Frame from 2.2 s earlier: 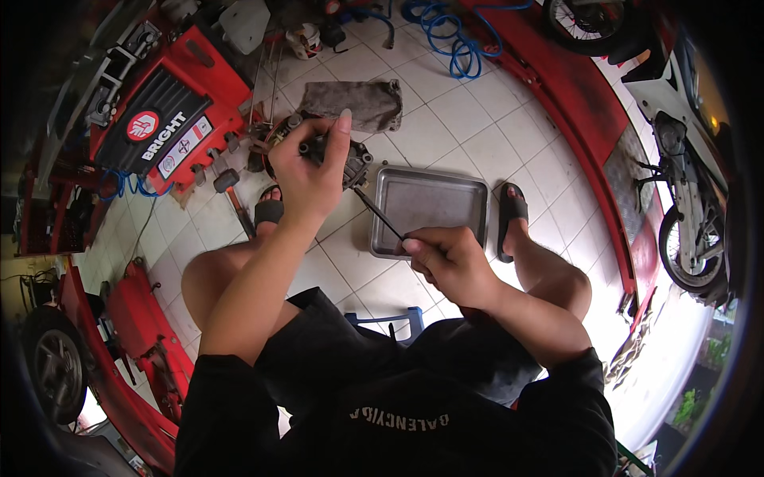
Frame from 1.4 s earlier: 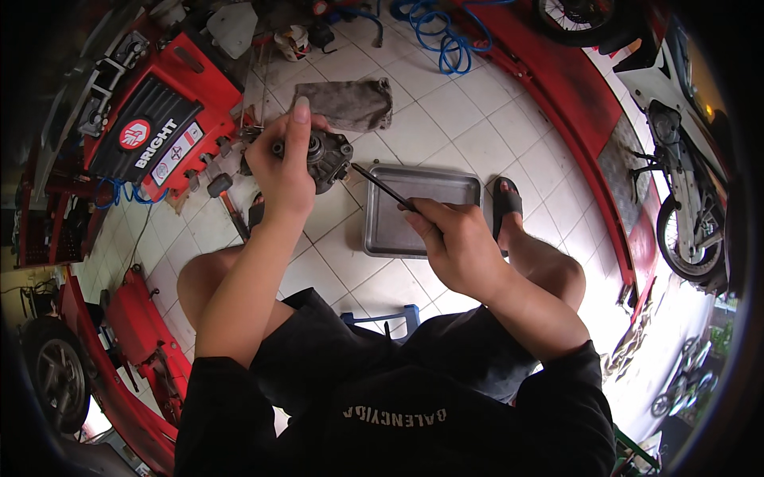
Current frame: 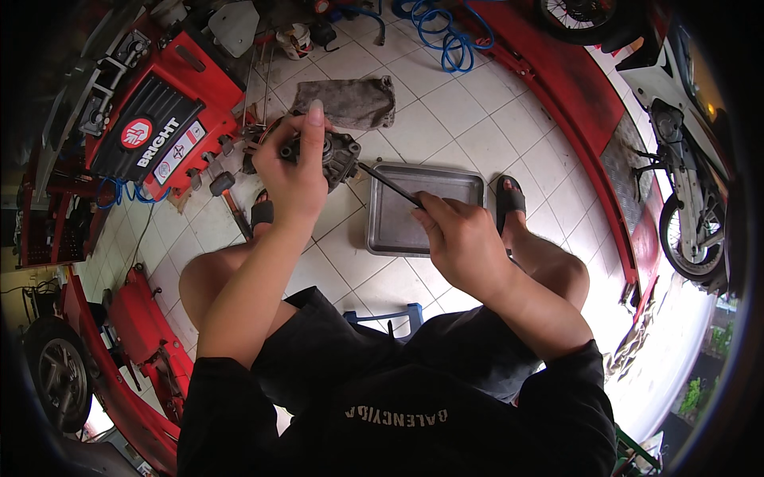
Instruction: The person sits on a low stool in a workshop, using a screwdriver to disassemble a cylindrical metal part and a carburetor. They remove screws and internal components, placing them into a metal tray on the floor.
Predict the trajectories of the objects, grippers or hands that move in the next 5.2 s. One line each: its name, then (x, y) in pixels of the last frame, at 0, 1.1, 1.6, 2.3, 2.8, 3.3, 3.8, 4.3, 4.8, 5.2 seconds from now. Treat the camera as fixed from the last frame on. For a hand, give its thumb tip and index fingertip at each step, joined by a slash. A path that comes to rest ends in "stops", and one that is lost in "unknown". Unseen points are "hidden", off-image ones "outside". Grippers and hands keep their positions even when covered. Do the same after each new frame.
red-handled screwdriver: (417, 200) (414, 208) (410, 202) (426, 208) (452, 203) (469, 206) (484, 190) (468, 189) (420, 239) (411, 231)
cylindrical metal part with flange: (328, 157) (332, 170) (333, 160) (370, 167) (425, 145) (455, 140) (481, 116) (460, 119) (415, 200) (406, 195)
left hand: (313, 111)/(325, 133) (323, 132)/(329, 139) (307, 109)/(325, 127) (312, 122)/(361, 124) (289, 115)/(370, 110) (249, 107)/(372, 89) (293, 215)/(389, 107) (227, 122)/(378, 115) (199, 113)/(307, 80) (199, 98)/(298, 67)
right hand: (419, 216)/(422, 202) (422, 221)/(417, 224) (413, 212)/(400, 215) (385, 190)/(391, 205) (438, 162)/(428, 184) (471, 163)/(435, 175) (496, 135)/(467, 151) (480, 129)/(474, 153) (417, 199)/(419, 213) (410, 197)/(412, 210)

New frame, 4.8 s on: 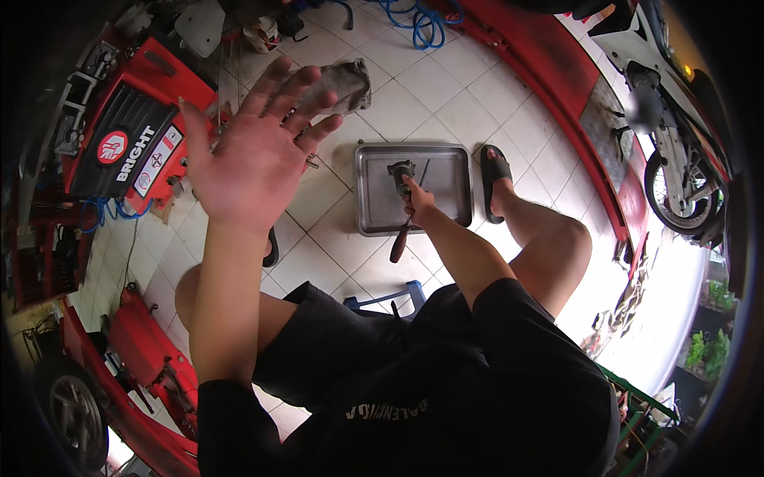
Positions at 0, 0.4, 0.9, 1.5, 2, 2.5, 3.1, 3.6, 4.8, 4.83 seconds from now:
red-handled screwdriver: (411, 215) (400, 209) (415, 176) (409, 204) (414, 205) (453, 162) (488, 131) (461, 100) (394, 150) (394, 150)
cylindrical metal part with flange: (402, 176) (392, 174) (402, 158) (389, 175) stops
left hand: (179, 106)/(290, 60) (179, 90)/(280, 48) (181, 94)/(278, 55) (225, 86)/(314, 75) (226, 82)/(327, 72) (248, 69)/(347, 66) (248, 78)/(332, 70) (357, 95)/(371, 92) (407, 151)/(394, 153) (408, 152)/(395, 153)
right hand: (403, 176)/(406, 189) (395, 175)/(398, 188) (399, 171)/(413, 173) (385, 198)/(399, 185) (383, 195)/(399, 187) (440, 130)/(440, 141) (462, 146)/(468, 162) (446, 144)/(461, 151) (383, 212)/(390, 218) (382, 213)/(389, 219)

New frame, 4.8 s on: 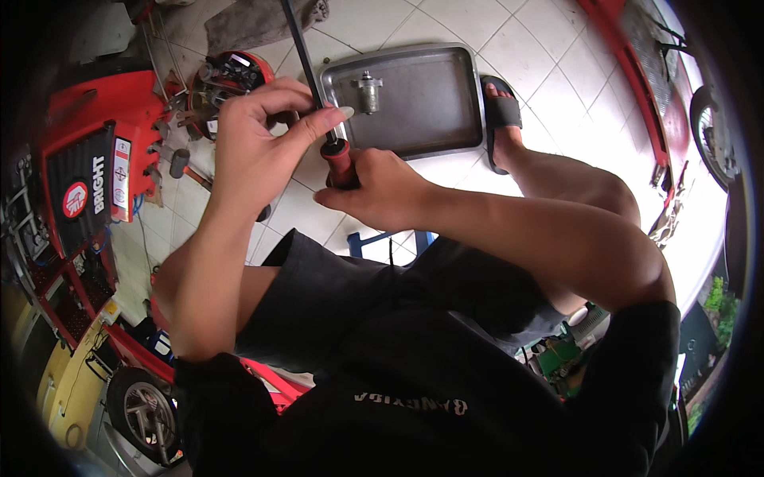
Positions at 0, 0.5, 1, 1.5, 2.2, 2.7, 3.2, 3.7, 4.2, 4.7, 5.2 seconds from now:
red-handled screwdriver: (321, 110) (332, 122) (346, 114) (374, 112) (372, 97) (377, 83) (379, 84) (367, 70) (386, 121) stops
left hand: (333, 118)/(317, 120) (347, 127)/(331, 127) (349, 100)/(351, 107) (386, 93)/(382, 105) (380, 81)/(385, 85) (385, 59)/(383, 72) (384, 69)/(386, 79) (375, 72)/(366, 78) (345, 89)/(331, 76) (345, 90)/(333, 70) (342, 88)/(329, 67)
right hand: (324, 203)/(343, 196) (327, 208)/(358, 208) (319, 212)/(339, 214) (332, 193)/(346, 216) (330, 178)/(351, 212) (352, 164)/(379, 179) (383, 156)/(411, 160) (386, 142)/(410, 128) (425, 159)/(415, 148) (404, 146)/(403, 139) (399, 141)/(399, 135)

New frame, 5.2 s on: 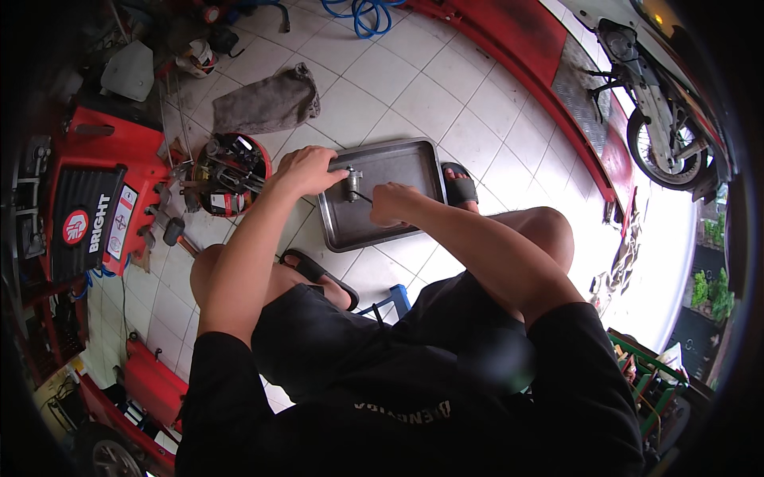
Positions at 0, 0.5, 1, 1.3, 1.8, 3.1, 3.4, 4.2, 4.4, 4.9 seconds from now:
red-handled screwdriver: (372, 203) (413, 206) (392, 208) (394, 213) (385, 206) (368, 184) (365, 177) (382, 159) (382, 160) (402, 235)
left hand: (343, 174)/(331, 156) (328, 177)/(313, 163) (324, 231)/(317, 213) (303, 236)/(294, 219) (303, 243)/(293, 225) (345, 216)/(319, 172) (368, 207)/(353, 158) (359, 193)/(344, 151) (357, 208)/(338, 186) (356, 230)/(342, 213)
right hand: (387, 216)/(385, 214) (422, 222)/(424, 213) (409, 221)/(414, 207) (414, 227)/(415, 211) (405, 221)/(405, 203) (389, 201)/(392, 185) (386, 195)/(390, 180) (396, 180)/(403, 166) (396, 191)/(400, 177) (428, 240)/(417, 237)

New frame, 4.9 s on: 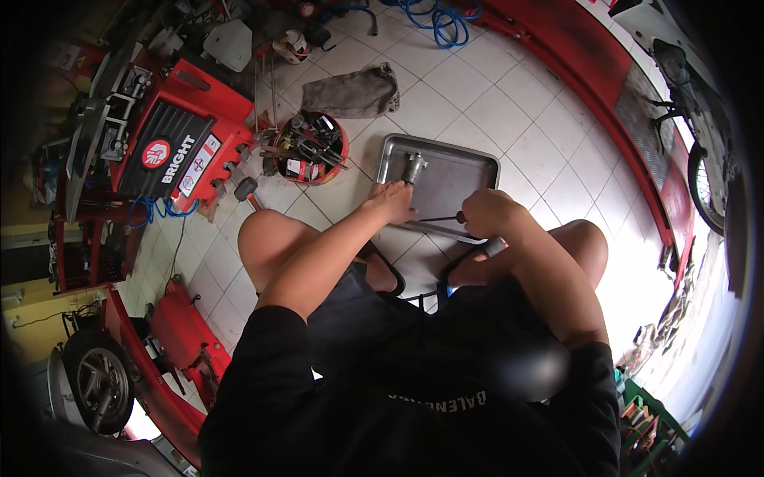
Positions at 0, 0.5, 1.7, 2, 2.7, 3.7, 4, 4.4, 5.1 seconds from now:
red-handled screwdriver: (454, 218) (449, 187) (450, 148) (454, 85) (518, 114) (487, 88) (473, 90) (479, 89) (490, 92)
round carburetor assembly with protruding bolts: hidden hidden (323, 145) (344, 114) (429, 144) (412, 132) (411, 143) (414, 148) (402, 141)
left hand: (414, 212)/(404, 195) (416, 199)/(405, 186) (313, 141)/(311, 142) (321, 107)/(326, 107) (391, 141)/(394, 131) (433, 158)/(415, 113) (421, 157)/(416, 136) (391, 137)/(421, 134) (417, 166)/(397, 117)
right hand: (477, 225)/(469, 224) (463, 196)/(471, 195) (460, 155)/(468, 155) (446, 110)/(447, 100) (460, 148)/(453, 152) (444, 113)/(449, 144) (441, 115)/(449, 143) (436, 125)/(438, 122) (443, 125)/(439, 130)

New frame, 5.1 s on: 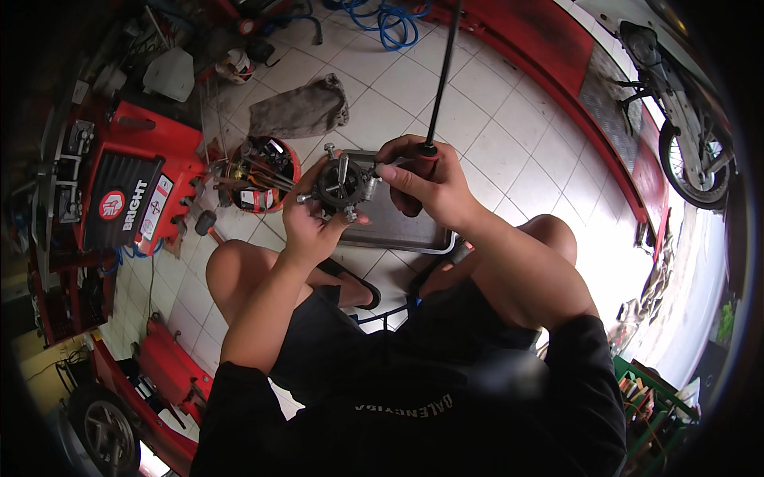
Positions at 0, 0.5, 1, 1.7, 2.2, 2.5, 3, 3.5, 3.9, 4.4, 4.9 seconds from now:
red-handled screwdriver: (434, 117) (437, 119) (436, 122) (432, 125) (421, 116) (421, 121) (421, 129) (434, 134) (431, 134) (410, 126) (397, 137)
round carburetor assembly with protruding bolts: (340, 186) (337, 192) (339, 195) (337, 199) (346, 192) (350, 211) (353, 219) (352, 220) (360, 222) (313, 179) (293, 172)
left hand: (360, 210)/(334, 156) (355, 218)/(325, 160) (359, 220)/(329, 161) (363, 221)/(333, 167) (346, 224)/(355, 163) (328, 242)/(369, 183) (332, 253)/(372, 191) (353, 263)/(365, 198) (360, 253)/(363, 198) (342, 204)/(296, 158) (320, 182)/(277, 141)
right hand: (382, 166)/(380, 167) (380, 173)/(378, 171) (381, 180)/(376, 175) (381, 177)/(377, 177) (381, 154)/(374, 160) (379, 171)/(373, 172) (377, 181)/(372, 184) (378, 190)/(374, 190) (377, 187)/(374, 191) (387, 175)/(392, 175) (389, 191)/(393, 185)

